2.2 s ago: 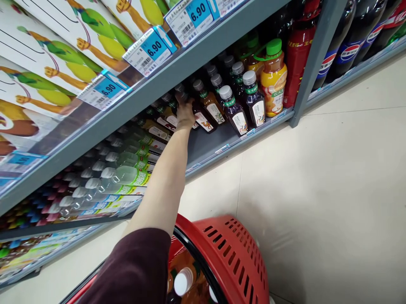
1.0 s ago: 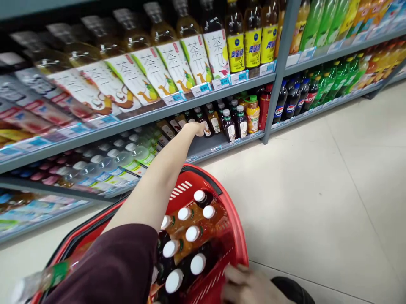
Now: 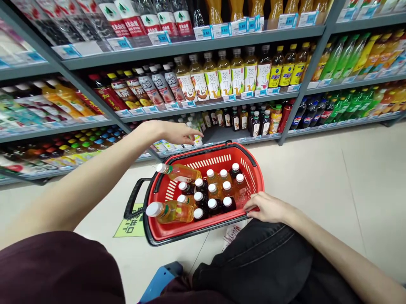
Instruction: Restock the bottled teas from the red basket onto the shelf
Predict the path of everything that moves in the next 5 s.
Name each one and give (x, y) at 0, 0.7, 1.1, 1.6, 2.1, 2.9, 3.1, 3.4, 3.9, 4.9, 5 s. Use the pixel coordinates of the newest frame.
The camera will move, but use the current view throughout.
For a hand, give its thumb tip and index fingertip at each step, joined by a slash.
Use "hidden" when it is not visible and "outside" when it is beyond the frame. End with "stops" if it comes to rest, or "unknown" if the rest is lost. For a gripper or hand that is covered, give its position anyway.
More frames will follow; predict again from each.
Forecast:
yellow tea bottle with red ship label: (181, 173) (183, 174) (182, 173) (197, 164) (287, 187) (288, 178) (287, 179) (290, 181) stops
left hand: (193, 146)/(200, 137) (165, 176)/(171, 168) (169, 171)/(170, 167) (181, 152)/(186, 150) (308, 180)/(340, 179) (283, 202)/(277, 166) (279, 195)/(276, 166) (281, 194)/(279, 166) (281, 196)/(280, 166) (275, 188)/(281, 166) (275, 188)/(281, 167)
right hand: (249, 215)/(242, 213) (250, 213)/(245, 213) (253, 211)/(246, 214) (249, 203)/(243, 177) (259, 205)/(264, 179) (292, 177)/(285, 171) (289, 177)/(287, 172) (290, 185)/(292, 174) (289, 186)/(293, 175) (291, 189)/(295, 176) (291, 189)/(295, 176)

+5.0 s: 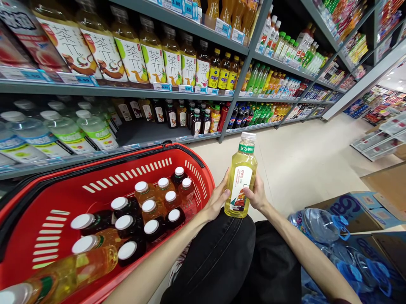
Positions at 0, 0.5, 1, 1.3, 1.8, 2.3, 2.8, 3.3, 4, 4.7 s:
yellow tea bottle with red ship label: (241, 178) (241, 179) (232, 180) (228, 180) (246, 178) (255, 178) stops
left hand: (230, 189)/(231, 167) (236, 190)/(232, 169) (230, 198)/(232, 174) (224, 192)/(235, 178) (239, 199)/(242, 184) (242, 201)/(248, 190) (240, 196)/(248, 191) (240, 195)/(247, 191) (245, 205)/(242, 184) (235, 196)/(245, 185)
right hand: (243, 186)/(242, 173) (243, 186)/(245, 173) (249, 174)/(249, 173) (229, 152)/(224, 149) (250, 145)/(246, 149) (264, 147)/(258, 153) (262, 146)/(257, 152) (262, 146)/(257, 153) (255, 146)/(257, 154) (263, 151)/(256, 151)

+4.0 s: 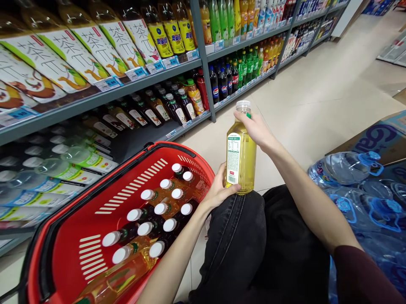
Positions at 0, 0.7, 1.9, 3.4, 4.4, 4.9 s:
yellow tea bottle with red ship label: (241, 153) (241, 152) (246, 153) (250, 160) (231, 161) (229, 170)
left hand: (241, 185)/(236, 161) (228, 178)/(239, 161) (239, 187)/(244, 165) (258, 132)/(246, 95) (238, 110)/(222, 113) (210, 121)/(189, 121)
right hand: (231, 111)/(239, 120) (239, 114)/(235, 117) (240, 111)/(250, 113) (249, 133)/(253, 113) (226, 124)/(201, 138) (217, 132)/(191, 149)

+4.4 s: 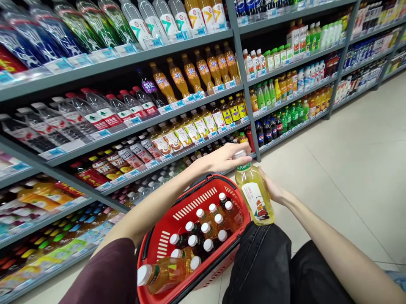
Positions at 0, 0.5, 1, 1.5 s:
yellow tea bottle with red ship label: (255, 192) (250, 196) (218, 168) (195, 163)
left hand: (252, 160)/(248, 160) (239, 165)/(230, 164) (211, 144)/(207, 147) (192, 147)/(186, 150)
right hand: (256, 165)/(239, 173) (249, 170)/(232, 180) (240, 211)/(240, 198) (241, 232)/(242, 213)

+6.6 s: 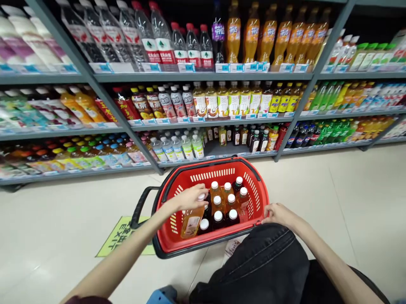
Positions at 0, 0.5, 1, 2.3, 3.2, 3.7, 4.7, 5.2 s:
yellow tea bottle with green flower label: (193, 218) (204, 212) (270, 185) (282, 184) (281, 185) (280, 180) (289, 194) (294, 192)
left hand: (206, 203)/(204, 200) (216, 197)/(216, 200) (304, 171)/(297, 165) (270, 190)/(275, 175) (273, 193)/(274, 174) (286, 209)/(272, 174) (283, 206)/(289, 187) (284, 211)/(293, 200)
right hand: (261, 223)/(265, 220) (254, 210)/(256, 206) (257, 201)/(263, 188) (293, 189)/(280, 190) (293, 189)/(281, 192) (286, 187)/(284, 188) unknown

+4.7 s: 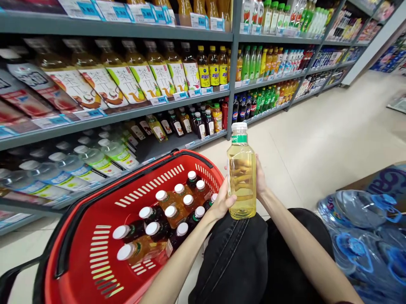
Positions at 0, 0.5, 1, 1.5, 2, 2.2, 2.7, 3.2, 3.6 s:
yellow tea bottle with green flower label: (242, 175) (245, 172) (251, 169) (250, 168) (251, 169) (250, 169) (251, 169) (255, 171) (256, 174)
left hand: (236, 197)/(239, 170) (238, 201)/(246, 182) (239, 193)/(248, 180) (239, 193)/(249, 181) (239, 192)/(249, 182) (239, 192)/(249, 182) (238, 192)/(246, 177) (244, 204)/(243, 169) (245, 197)/(247, 172)

